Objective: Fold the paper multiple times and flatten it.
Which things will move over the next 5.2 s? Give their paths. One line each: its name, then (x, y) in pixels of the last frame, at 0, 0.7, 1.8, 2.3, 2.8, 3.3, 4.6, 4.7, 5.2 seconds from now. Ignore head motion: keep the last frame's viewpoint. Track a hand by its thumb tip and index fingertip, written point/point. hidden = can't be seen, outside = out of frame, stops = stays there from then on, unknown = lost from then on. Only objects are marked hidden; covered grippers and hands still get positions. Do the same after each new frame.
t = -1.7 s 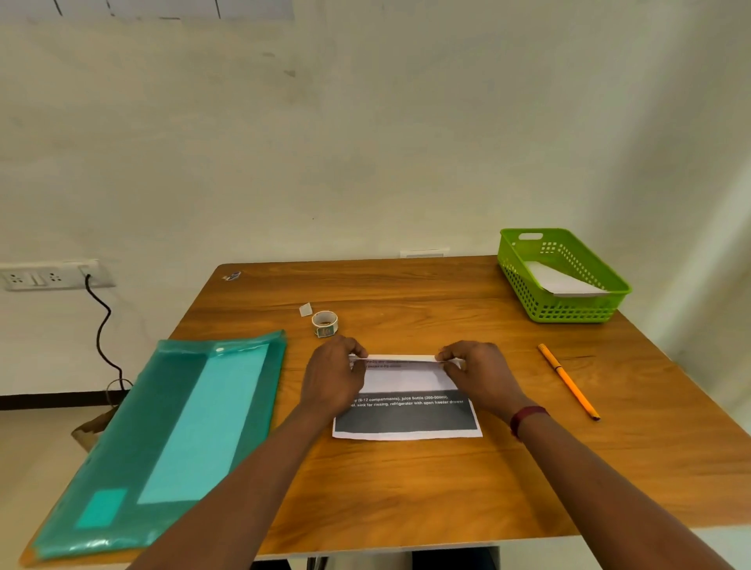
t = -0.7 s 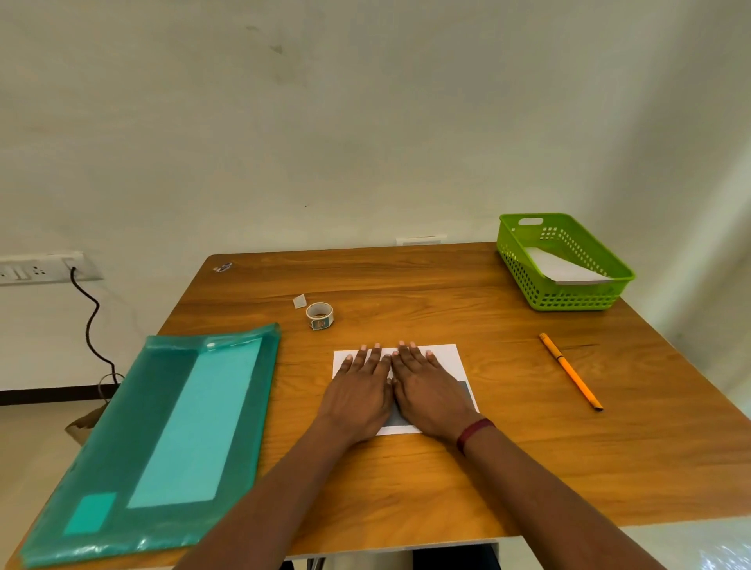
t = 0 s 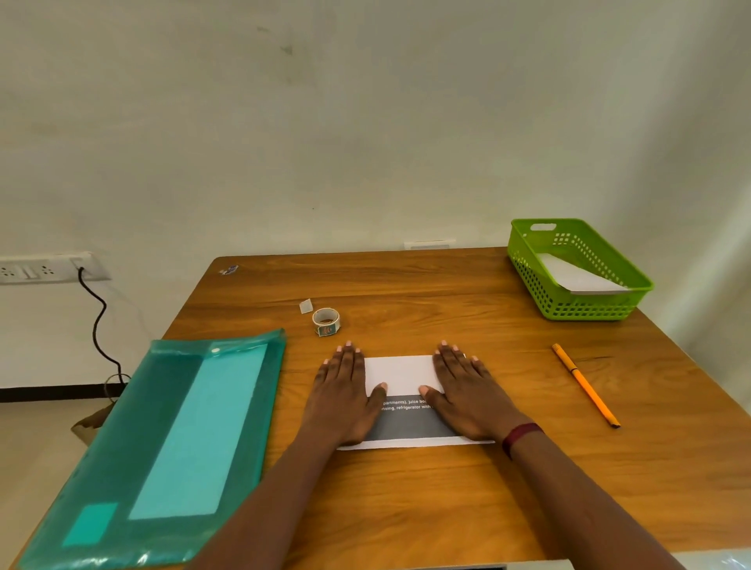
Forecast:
printed paper sheet: (407, 402) (409, 402) (408, 383) (404, 379) (405, 377) (400, 376) (408, 376) stops
left hand: (381, 381)/(357, 345) (390, 384)/(357, 338) (361, 364)/(373, 352) (369, 388)/(373, 368) (395, 393)/(388, 357) (397, 394)/(385, 356) (389, 388)/(358, 350) stops
right hand: (423, 385)/(437, 347) (420, 388)/(436, 345) (446, 363)/(439, 358) (431, 388)/(430, 356) (408, 397)/(419, 357) (401, 396)/(404, 356) (426, 390)/(447, 349) (425, 390)/(446, 348) (416, 389)/(439, 348)

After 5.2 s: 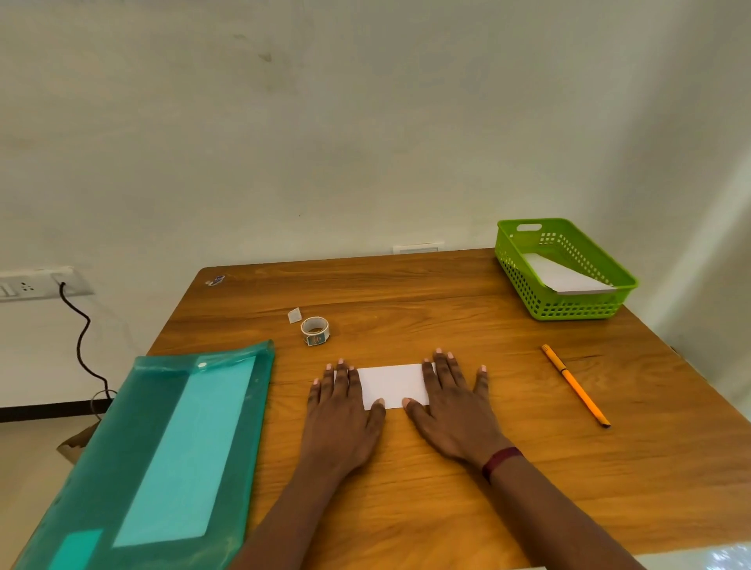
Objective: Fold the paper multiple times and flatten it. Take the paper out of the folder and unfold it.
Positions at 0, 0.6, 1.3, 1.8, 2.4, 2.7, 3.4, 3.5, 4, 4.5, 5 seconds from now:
printed paper sheet: (397, 387) (430, 386) stops
white paper envelope: (189, 447) (189, 447) (189, 447) (189, 447) (189, 447) (189, 450) (151, 412) (144, 404) (36, 370) (30, 367) (143, 365)
teal plastic folder: (156, 463) (156, 463) (156, 463) (164, 479) (159, 474) (164, 471) (154, 474) (153, 476) (167, 473) (163, 476) (177, 469)
left hand: (380, 396)/(349, 359) (347, 373)/(322, 339) (173, 415)/(164, 380) (141, 406)/(122, 398) (135, 402)/(110, 388) (133, 404)/(102, 383) (135, 402)/(95, 367) (135, 402)/(96, 368) (137, 404)/(93, 377) (150, 404)/(95, 371) (221, 394)/(145, 329)
right hand: (407, 396)/(429, 354) (386, 387)/(409, 340) (226, 402)/(224, 367) (213, 368)/(215, 365) (219, 343)/(222, 340) (213, 354)/(229, 353) (183, 325)/(173, 326) (178, 328)/(165, 327) (121, 331)/(106, 323) (167, 327)/(161, 309) (265, 309)/(269, 292)

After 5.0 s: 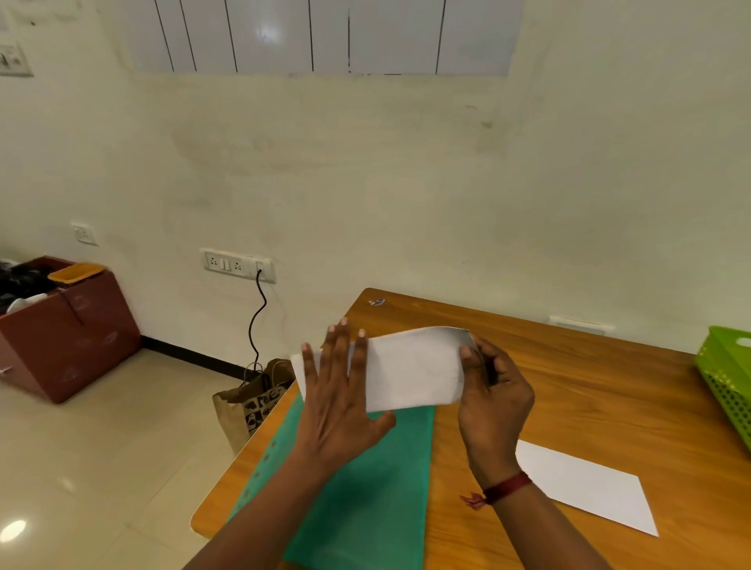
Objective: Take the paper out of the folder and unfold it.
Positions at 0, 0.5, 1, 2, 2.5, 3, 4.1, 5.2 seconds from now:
printed paper sheet: (581, 484) (581, 484) (581, 484) (581, 484) (581, 484) (581, 484) (581, 484) (554, 470)
white paper envelope: (385, 370) (460, 415) (490, 442) (493, 444) (500, 452) (503, 453) (523, 442) (437, 411)
left hand: (393, 411)/(357, 333) (514, 464)/(496, 380) (534, 476)/(520, 399) (528, 476)/(526, 405) (536, 483)/(524, 403) (533, 477)/(513, 401) (526, 486)/(497, 395) (445, 456)/(427, 365)
right hand: (467, 350)/(473, 335) (553, 405)/(563, 396) (569, 440)/(588, 417) (572, 473)/(575, 471) (588, 453)/(590, 449) (602, 442)/(578, 432) (591, 438)/(583, 431) (557, 476)/(575, 431)

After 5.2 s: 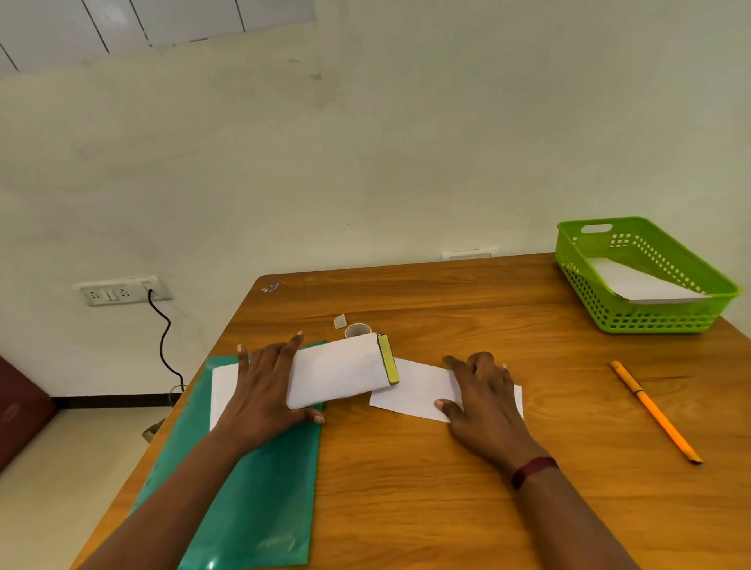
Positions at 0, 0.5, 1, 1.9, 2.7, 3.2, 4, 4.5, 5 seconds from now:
printed paper sheet: (440, 394) (478, 368) (466, 379) (470, 402) (478, 394) (465, 364) hidden hidden hidden
white paper envelope: (307, 378) (311, 376) (318, 379) (358, 393) (372, 394) (359, 386) (397, 368) (431, 328) (427, 332)
left hand: (328, 418)/(299, 337) (329, 418)/(305, 337) (337, 421)/(319, 335) (382, 428)/(376, 348) (399, 423)/(384, 343) (389, 411)/(365, 335) (439, 394)/(400, 312) (435, 291)/(402, 273) (424, 238)/(421, 234)
right hand: (437, 398)/(447, 353) (501, 349)/(496, 341) (481, 354)/(472, 347) (453, 368)/(448, 367) (501, 357)/(497, 343) (497, 350)/(508, 346) (472, 341)/(465, 336) (451, 268)/(453, 243) (453, 239)/(454, 193)

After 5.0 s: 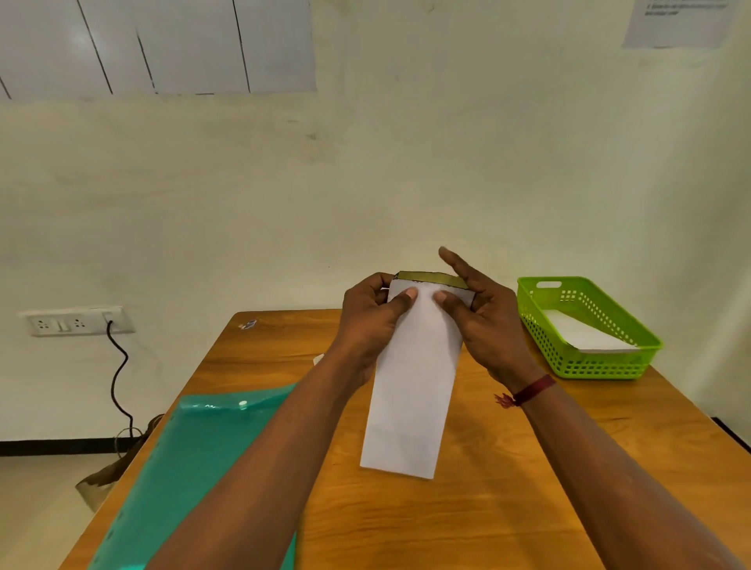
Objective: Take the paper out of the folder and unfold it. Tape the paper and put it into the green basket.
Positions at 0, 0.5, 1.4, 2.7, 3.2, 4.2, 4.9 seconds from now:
white paper envelope: (414, 374) (421, 378) (416, 375) (430, 420) (424, 434) stops
left hand: (414, 290)/(410, 286) (407, 297)/(414, 288) (397, 288)/(400, 289) (352, 412)/(352, 400) (356, 421)/(354, 406) (404, 435)/(393, 398) (338, 382)/(339, 360)
right hand: (439, 292)/(441, 254) (437, 292)/(435, 280) (455, 308)/(479, 260) (438, 443)/(427, 419) (418, 456)/(424, 416) (432, 437)/(443, 395) (441, 427)/(443, 423)

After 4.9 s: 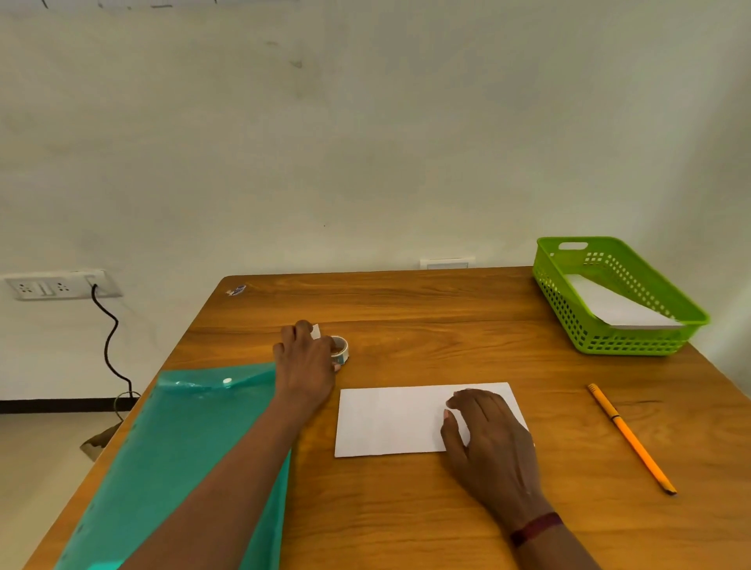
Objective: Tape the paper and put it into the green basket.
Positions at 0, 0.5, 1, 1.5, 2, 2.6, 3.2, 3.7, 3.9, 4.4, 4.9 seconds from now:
small tape roll: (337, 350) (412, 375) (407, 388) (407, 393) (407, 393) (406, 395) (406, 394) (412, 390) stops
left hand: (333, 358)/(334, 334) (422, 387)/(411, 372) (422, 403)/(419, 394) (418, 409)/(416, 398) (417, 407)/(414, 399) (416, 408)/(412, 393) (418, 408)/(409, 394) (414, 403)/(414, 396) (415, 402)/(413, 396) (413, 402)/(412, 401) (420, 403)/(415, 406)
right hand: (446, 415)/(449, 408) (437, 410)/(436, 397) (423, 395)/(419, 376) (422, 401)/(421, 393) (427, 398)/(425, 395) (424, 399)/(423, 392) (424, 400)/(424, 391) (431, 394)/(431, 391) (430, 394)/(431, 390) (427, 396)/(427, 391) (432, 395)/(440, 376)

